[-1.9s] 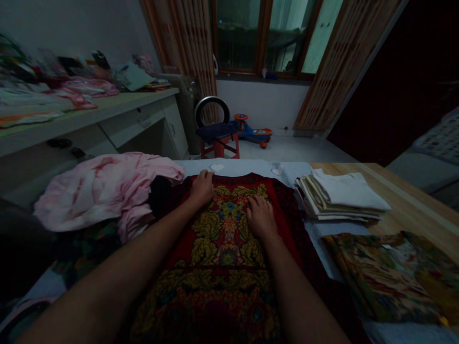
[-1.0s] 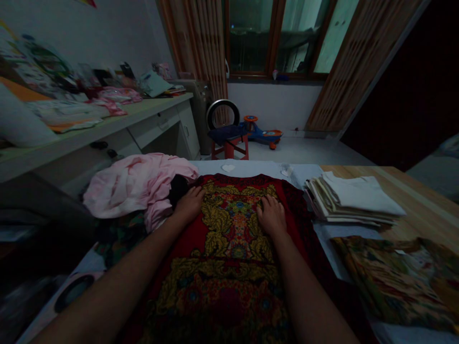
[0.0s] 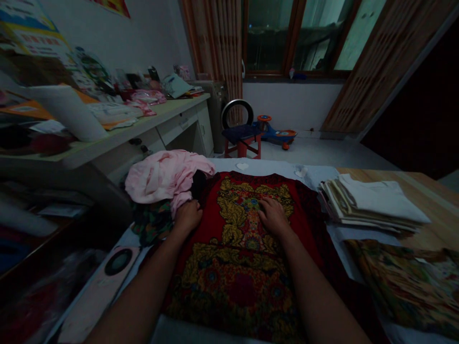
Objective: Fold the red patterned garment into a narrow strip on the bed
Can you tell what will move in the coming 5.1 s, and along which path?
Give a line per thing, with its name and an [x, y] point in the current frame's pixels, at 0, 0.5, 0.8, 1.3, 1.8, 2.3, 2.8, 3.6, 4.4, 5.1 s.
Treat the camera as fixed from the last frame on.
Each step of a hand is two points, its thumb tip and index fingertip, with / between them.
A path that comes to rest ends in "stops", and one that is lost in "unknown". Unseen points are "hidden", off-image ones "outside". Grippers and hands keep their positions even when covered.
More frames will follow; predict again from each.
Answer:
left hand: [199, 210]/[199, 210] [203, 215]/[198, 212] [203, 213]/[201, 210] [211, 203]/[214, 197] [211, 209]/[210, 194] [212, 206]/[211, 192] [213, 206]/[212, 191] [209, 204]/[214, 193] [236, 212]/[233, 199] [243, 202]/[237, 192]
right hand: [260, 211]/[258, 202] [260, 211]/[258, 202] [260, 210]/[259, 202] [260, 210]/[258, 202] [260, 211]/[258, 202] [260, 210]/[258, 202] [260, 210]/[258, 202] [260, 210]/[258, 202] [261, 210]/[268, 199] [273, 206]/[278, 197]

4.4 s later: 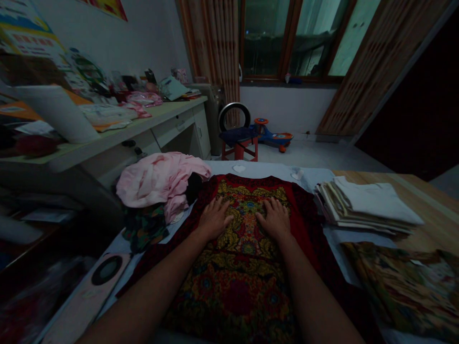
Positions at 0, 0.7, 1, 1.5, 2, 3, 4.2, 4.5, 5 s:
left hand: [232, 216]/[230, 202] [239, 206]/[233, 195] [256, 204]/[251, 193] [259, 205]/[251, 193] [254, 201]/[249, 191] stops
right hand: [257, 213]/[264, 202] [270, 209]/[275, 200] [269, 210]/[272, 200] [270, 209]/[279, 199] [259, 197]/[262, 188] [292, 183]/[293, 181] [299, 196]/[300, 192] [303, 196]/[302, 195] [309, 186]/[308, 185]

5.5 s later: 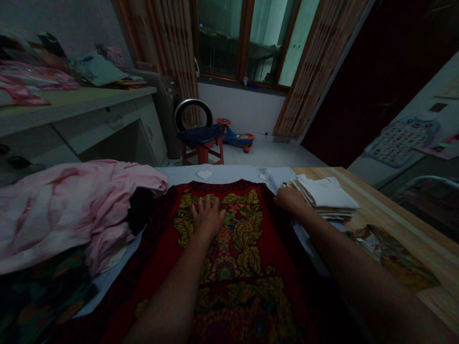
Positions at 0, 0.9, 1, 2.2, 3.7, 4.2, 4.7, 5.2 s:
left hand: [223, 211]/[217, 199] [223, 210]/[217, 198] [223, 210]/[217, 199] [223, 211]/[217, 199] [217, 208]/[207, 197] stops
right hand: [277, 197]/[280, 196] [278, 198]/[276, 199] [280, 198]/[279, 199] [245, 195]/[250, 188] [231, 194]/[238, 183] [245, 198]/[247, 191] [256, 213]/[258, 203] [231, 205]/[230, 196]

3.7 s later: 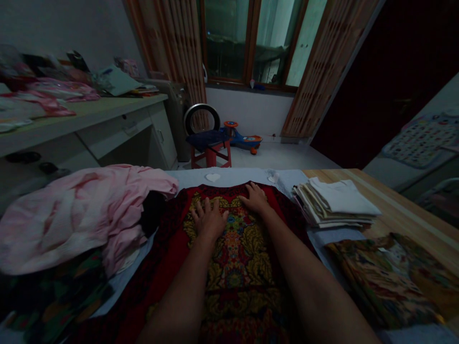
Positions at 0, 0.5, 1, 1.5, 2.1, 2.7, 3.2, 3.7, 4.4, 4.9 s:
left hand: [226, 211]/[216, 200] [226, 212]/[219, 201] [226, 212]/[219, 200] [226, 211]/[218, 200] [223, 210]/[218, 200] [209, 201]/[205, 195] [198, 190]/[194, 188] unknown
right hand: [240, 197]/[246, 186] [254, 202]/[256, 195] [266, 218]/[267, 207] [240, 209]/[239, 200] [235, 211]/[229, 203] [231, 213]/[227, 203] stops

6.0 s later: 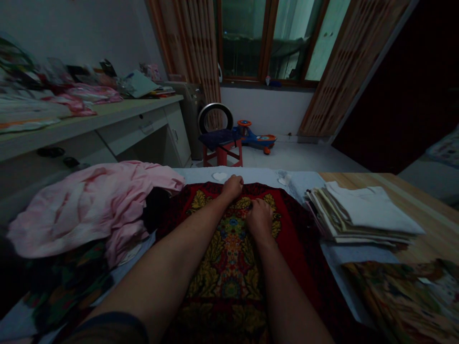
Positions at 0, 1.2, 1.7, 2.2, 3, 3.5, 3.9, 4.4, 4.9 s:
left hand: [240, 185]/[242, 184] [212, 222]/[212, 209] [228, 264]/[229, 239] [213, 260]/[225, 248] [172, 248]/[175, 235] [154, 246]/[151, 242] [149, 242]/[150, 242] [157, 248]/[154, 244] [155, 240]/[153, 232]
right hand: [254, 209]/[251, 202] [240, 212]/[243, 202] [240, 211]/[244, 200] [232, 216]/[231, 210] [222, 243]/[223, 225] [216, 251]/[223, 227] unknown

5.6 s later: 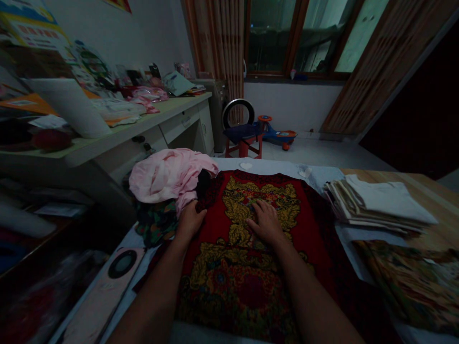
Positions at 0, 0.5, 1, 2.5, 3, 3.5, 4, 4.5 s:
left hand: [205, 210]/[205, 206] [205, 211]/[204, 205] [204, 209]/[204, 214] [197, 207]/[197, 203] [240, 228]/[240, 213] [260, 233]/[261, 217] [262, 239]/[261, 218] [262, 239]/[260, 218]
right hand: [248, 219]/[251, 204] [254, 215]/[252, 205] [254, 215]/[252, 205] [244, 224]/[253, 203] [252, 215]/[257, 202] [275, 217]/[283, 204] [298, 220]/[303, 210] [299, 227]/[309, 216]

